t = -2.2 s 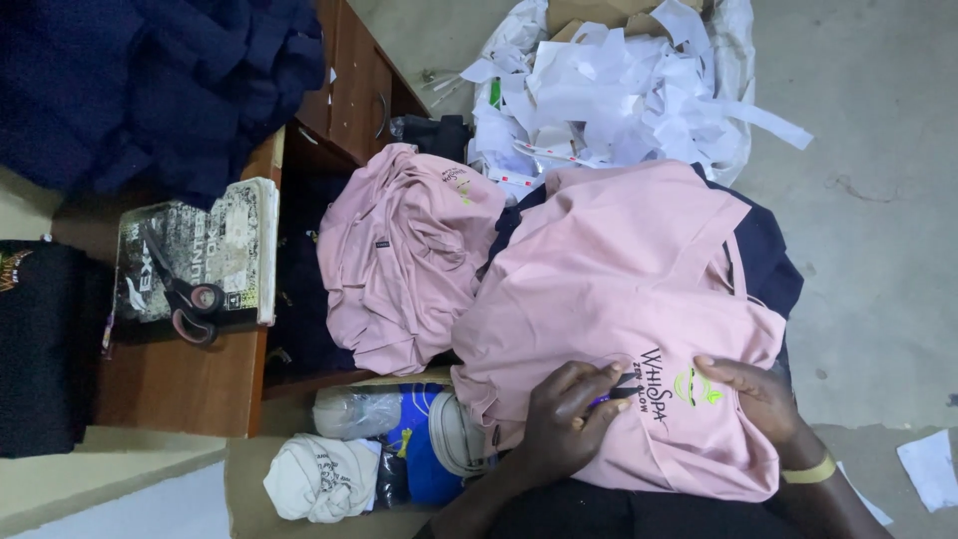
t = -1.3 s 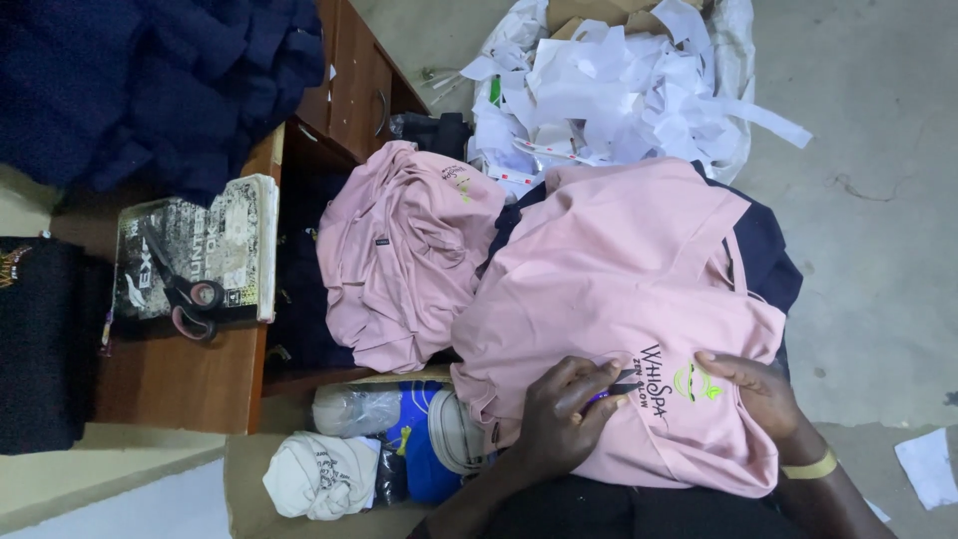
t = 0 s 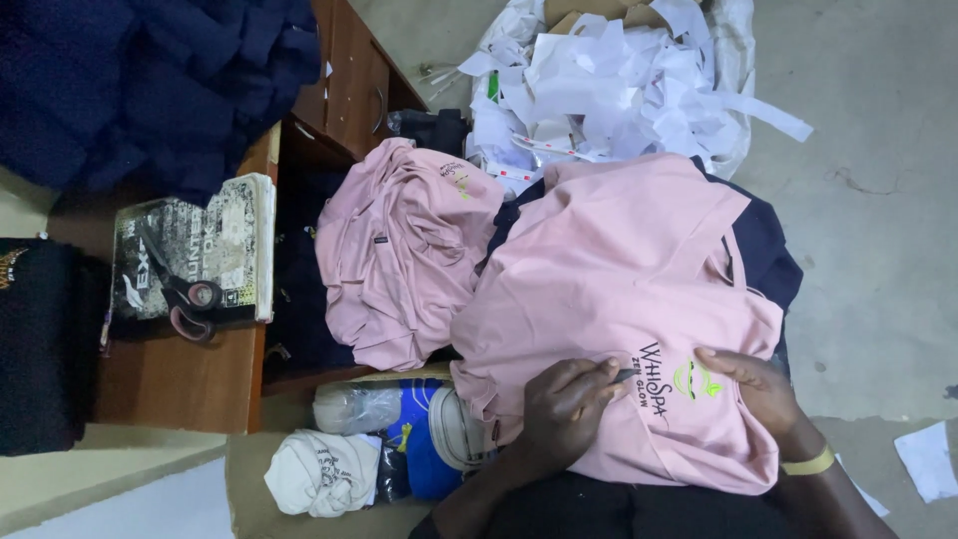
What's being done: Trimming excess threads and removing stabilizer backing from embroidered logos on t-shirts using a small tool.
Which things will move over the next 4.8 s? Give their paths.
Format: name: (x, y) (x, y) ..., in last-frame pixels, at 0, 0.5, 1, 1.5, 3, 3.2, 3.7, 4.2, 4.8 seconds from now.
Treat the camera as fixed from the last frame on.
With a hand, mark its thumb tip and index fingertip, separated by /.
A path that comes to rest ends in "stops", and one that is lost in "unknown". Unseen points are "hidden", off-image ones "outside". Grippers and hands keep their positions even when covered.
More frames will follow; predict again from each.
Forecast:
purple thread snips: (614, 380) (613, 390) (618, 386) (616, 379) (616, 401) stops
left hand: (618, 385)/(615, 366) (622, 394)/(616, 370) (624, 391)/(620, 371) (615, 383)/(614, 366) (627, 409)/(623, 374) (629, 409)/(626, 373) (623, 401)/(619, 376) stops
right hand: (706, 384)/(705, 359) (706, 376)/(705, 349) (703, 379)/(702, 353) (704, 386)/(705, 358) (718, 370)/(716, 340) (714, 349)/(702, 342) (711, 375)/(711, 340) (713, 362)/(708, 339) (713, 352)/(692, 341)

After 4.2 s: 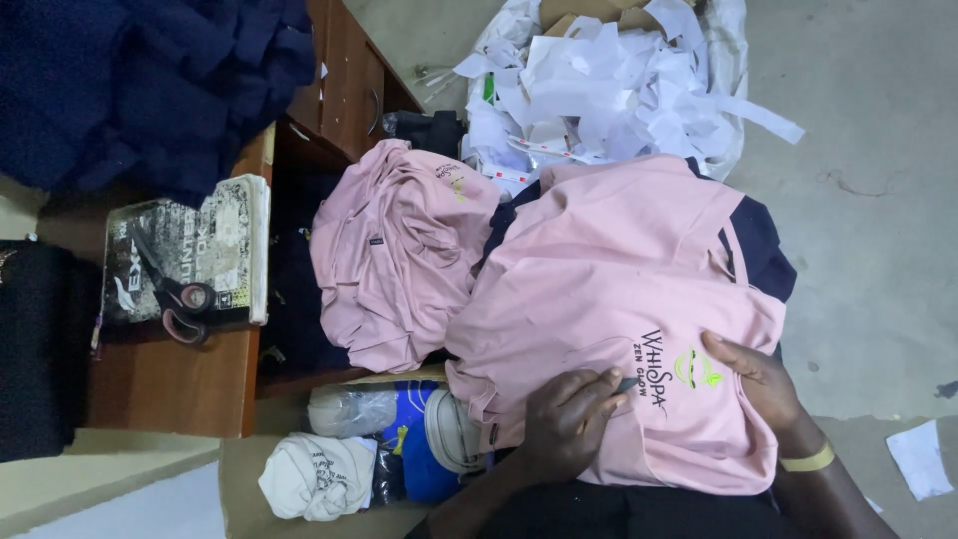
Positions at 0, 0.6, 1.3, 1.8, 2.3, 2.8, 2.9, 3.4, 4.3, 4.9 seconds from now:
left hand: (615, 393)/(616, 371) (620, 398)/(616, 373) (614, 395)/(619, 377) (618, 394)/(616, 370) (631, 398)/(625, 364) (634, 401)/(630, 367) (634, 401)/(630, 366) stops
right hand: (710, 359)/(705, 336) (710, 349)/(690, 338) (711, 382)/(711, 347) (709, 387)/(708, 354) (709, 380)/(706, 345) (715, 375)/(705, 345) (715, 375)/(705, 345) (709, 375)/(705, 344) (700, 365)/(698, 340) (714, 382)/(699, 357)

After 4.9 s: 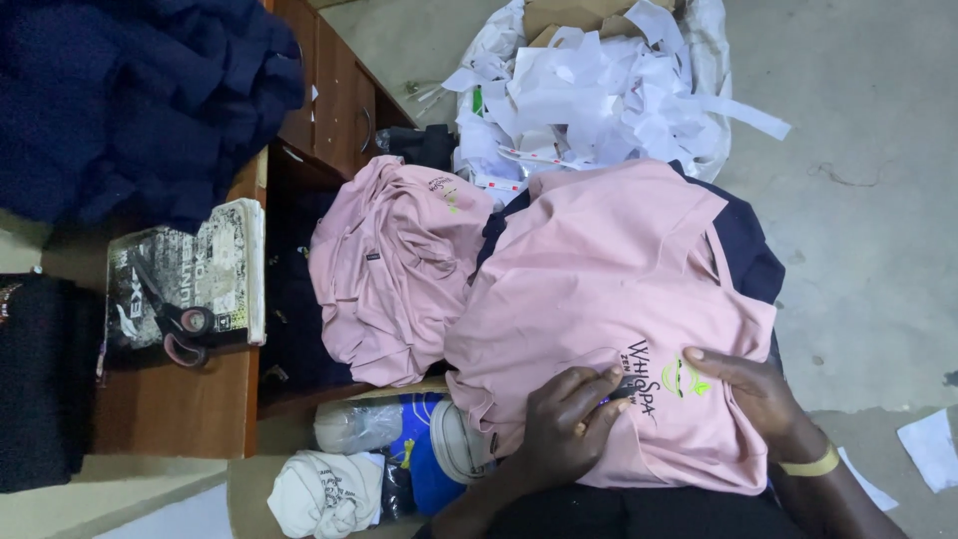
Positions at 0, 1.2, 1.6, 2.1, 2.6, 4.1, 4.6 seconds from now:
purple thread snips: (615, 394) (613, 387) (612, 386) (610, 386) (608, 386) (610, 378) (608, 375)
right hand: (710, 382)/(694, 358) (710, 389)/(692, 366) (701, 395)/(691, 367) (696, 396)/(688, 370) (698, 398)/(689, 371) (700, 404)/(692, 371) (698, 386)/(692, 361)

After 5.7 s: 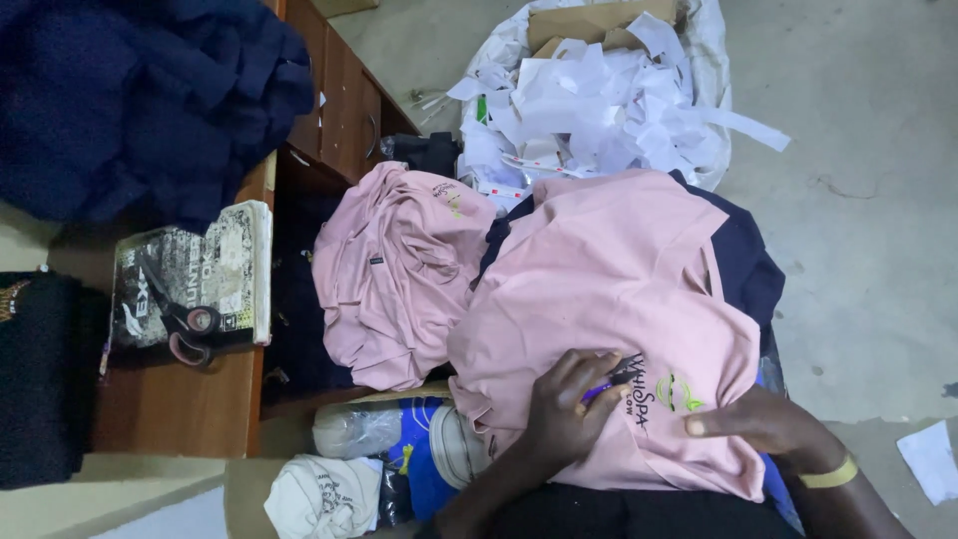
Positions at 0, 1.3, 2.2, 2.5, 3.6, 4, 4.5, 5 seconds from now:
purple thread snips: (609, 380) (611, 405) (618, 401) (624, 399) (616, 403) stops
left hand: (624, 386)/(616, 355) (621, 410)/(618, 382) (627, 407)/(623, 386) (620, 404)/(621, 384) (620, 409)/(621, 385) (622, 409)/(624, 383) (620, 405)/(620, 383) (626, 416)/(624, 391)
right hand: (684, 415)/(660, 396) (695, 405)/(685, 374) (693, 393)/(682, 368) (685, 382)/(682, 315) (683, 375)/(664, 343) (682, 377)/(658, 338) (696, 405)/(687, 380) (694, 388)/(686, 356)

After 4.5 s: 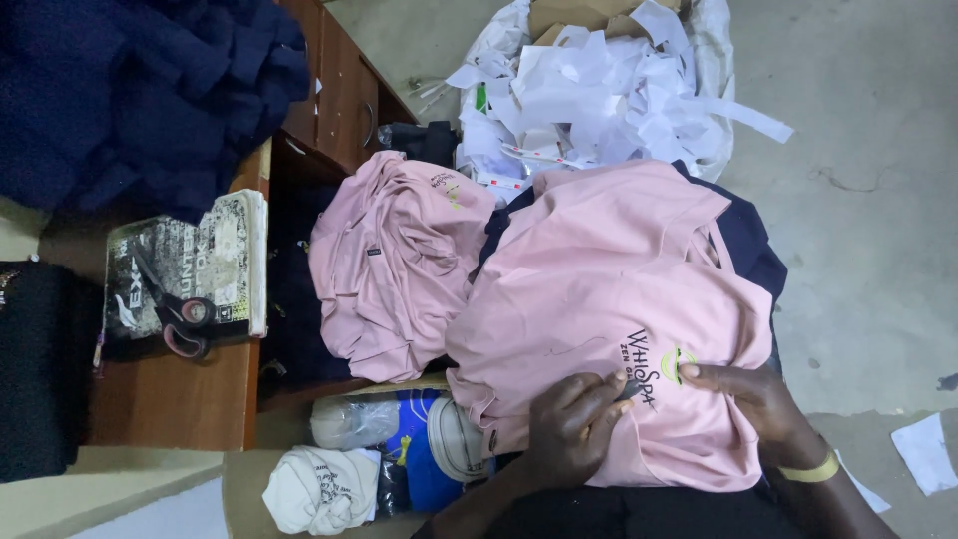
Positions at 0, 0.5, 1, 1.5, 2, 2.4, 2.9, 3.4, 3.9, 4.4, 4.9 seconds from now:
purple thread snips: (623, 394) (622, 401) (625, 398) (661, 384) (664, 388) (660, 388) (661, 386) (652, 374) (638, 348) (635, 346) (634, 332)
left hand: (622, 398)/(622, 375) (628, 409)/(627, 383) (629, 404)/(624, 380) (664, 398)/(659, 366) (668, 402)/(665, 368) (665, 399)/(658, 372) (661, 397)/(660, 373) (658, 387)/(661, 355) (639, 363)/(658, 336) (642, 363)/(660, 339) (638, 356)/(664, 341)
right hand: (698, 397)/(689, 372) (695, 379)/(687, 348) (709, 379)/(703, 344) (706, 352)/(686, 310) (710, 369)/(691, 331) (710, 371)/(692, 340) (697, 356)/(693, 302) (704, 363)/(685, 323) (707, 360)/(685, 314) (715, 373)/(693, 336) (689, 352)/(678, 301)

